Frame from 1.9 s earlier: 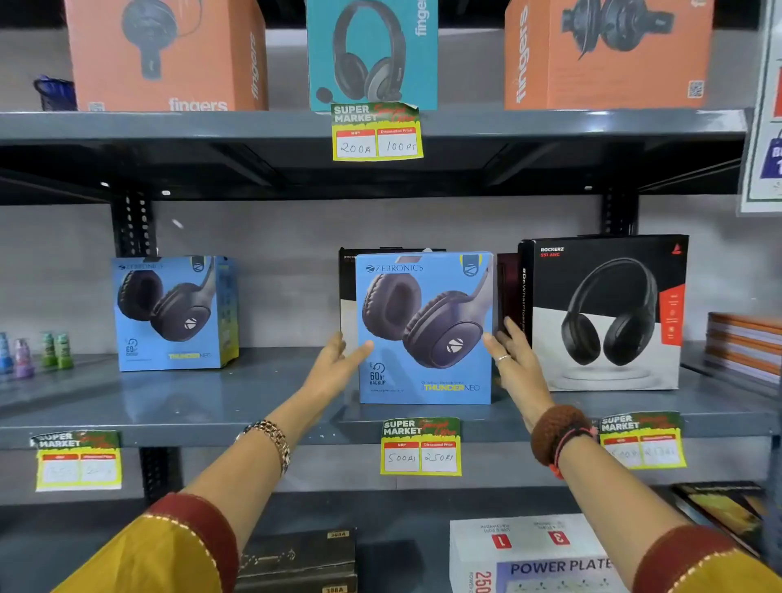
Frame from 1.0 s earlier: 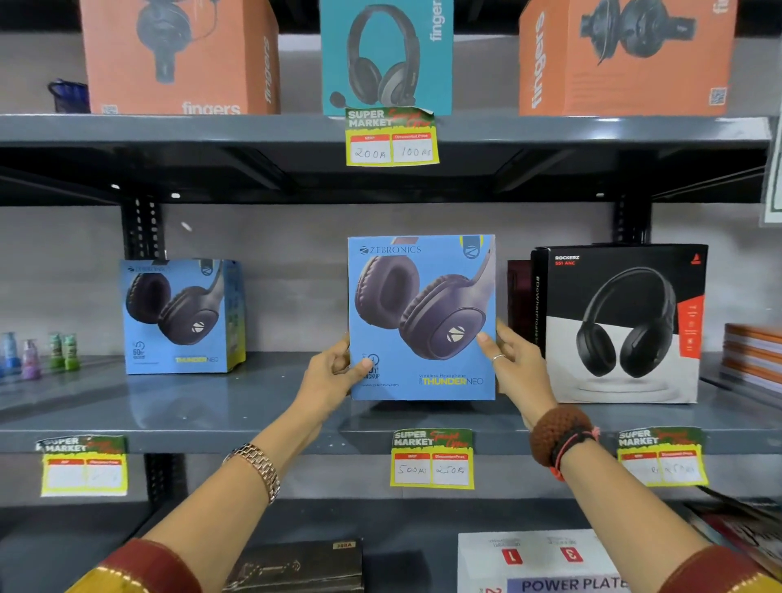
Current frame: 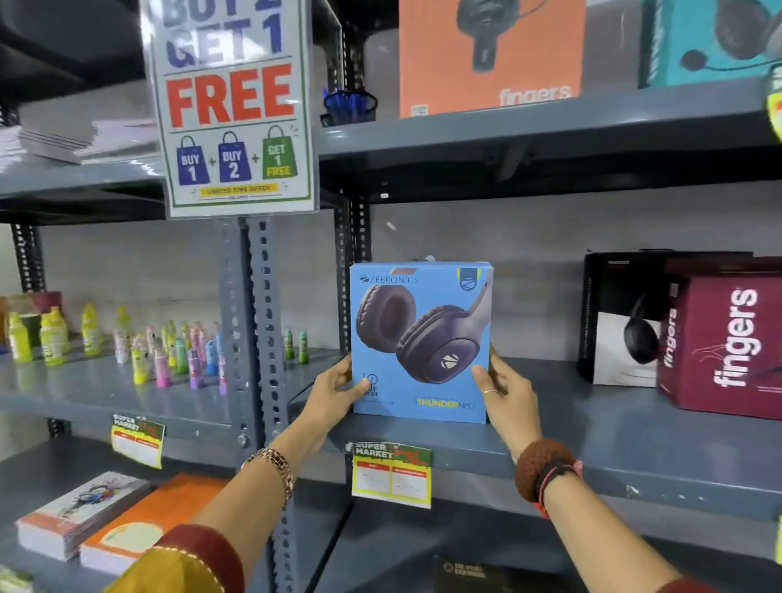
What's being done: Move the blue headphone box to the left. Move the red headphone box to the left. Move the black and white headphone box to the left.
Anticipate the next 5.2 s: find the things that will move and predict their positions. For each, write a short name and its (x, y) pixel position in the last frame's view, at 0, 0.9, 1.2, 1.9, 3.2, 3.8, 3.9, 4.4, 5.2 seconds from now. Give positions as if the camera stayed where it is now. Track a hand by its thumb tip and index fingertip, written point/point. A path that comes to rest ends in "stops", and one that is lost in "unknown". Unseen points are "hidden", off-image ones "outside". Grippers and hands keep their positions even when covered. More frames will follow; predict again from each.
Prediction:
blue Zebronics headphone box: (420, 342) (385, 336) stops
dark red Fingers headphone box: (733, 342) (733, 342) (733, 342) (729, 330) (536, 347) (525, 351) stops
left hand: (368, 382)/(366, 357) (458, 394)/(455, 362) (597, 383)/(584, 360) (716, 375)/(681, 344) (494, 393)/(494, 378) (597, 419)/(574, 383) (672, 423)/(643, 384) outside outside
right hand: (471, 369)/(476, 347) (644, 379)/(645, 353) outside outside (645, 378)/(617, 385) outside outside outside outside

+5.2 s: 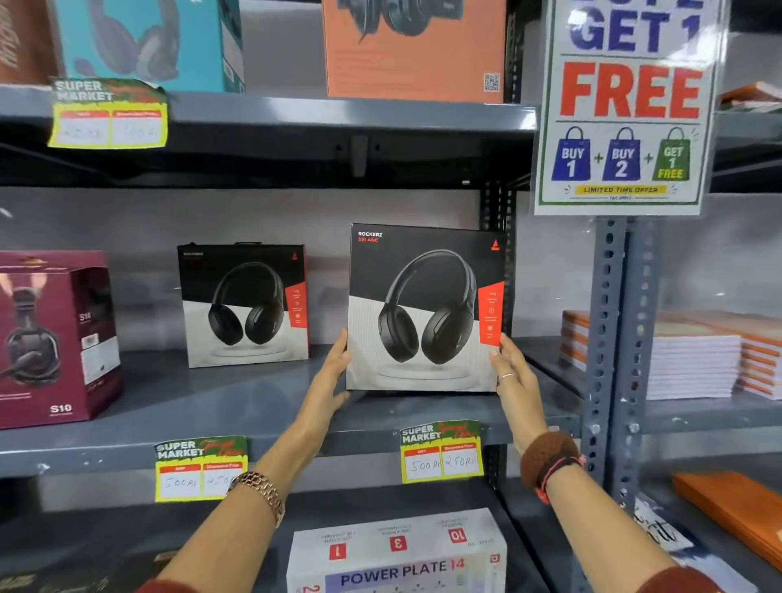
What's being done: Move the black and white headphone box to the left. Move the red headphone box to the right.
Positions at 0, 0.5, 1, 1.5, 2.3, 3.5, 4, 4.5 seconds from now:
dark red Fingers headphone box: (43, 342) (43, 342) (43, 342) (43, 342) (43, 342) (25, 345) (138, 348) (383, 341)
black and white headphone box: (425, 308) (362, 299) (237, 320) (221, 320) (204, 322) (193, 323) stops
left hand: (347, 347)/(345, 323) (267, 347)/(286, 322) (131, 364)/(159, 341) (127, 362)/(165, 349) (118, 346)/(152, 345) outside outside (281, 375)/(299, 361)
right hand: (491, 350)/(496, 330) (441, 335)/(440, 316) (303, 350)/(301, 333) (292, 351)/(284, 339) (291, 344)/(296, 340) (45, 353)/(76, 354) (204, 376)/(202, 365) (469, 366)/(442, 356)

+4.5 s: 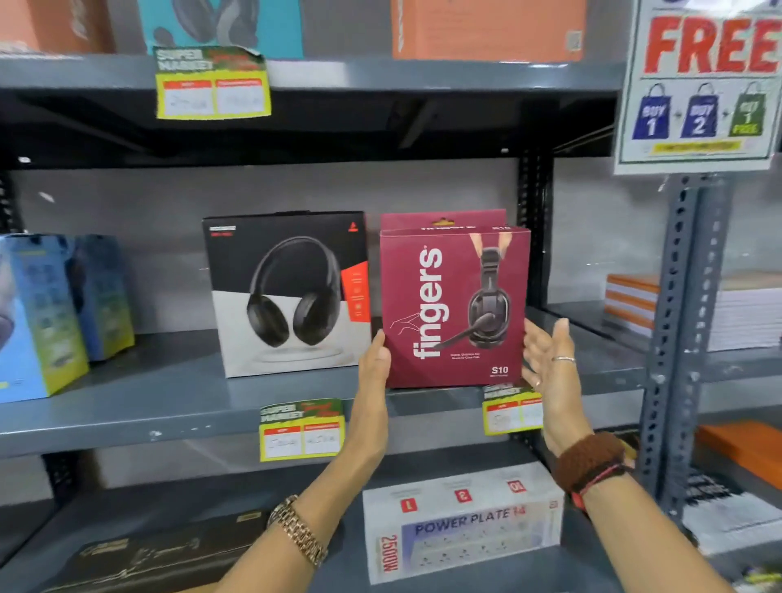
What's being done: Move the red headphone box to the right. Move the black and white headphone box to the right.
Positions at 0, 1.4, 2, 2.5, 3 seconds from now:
dark red Fingers headphone box: (453, 306) (486, 289) stops
left hand: (381, 338)/(383, 326) (257, 330)/(237, 316) (184, 324)/(224, 330) (135, 334)/(179, 327) outside
right hand: (560, 321)/(519, 316) (520, 302)/(496, 295) (373, 302)/(363, 316) (384, 307)/(380, 310) (105, 328)/(144, 311)

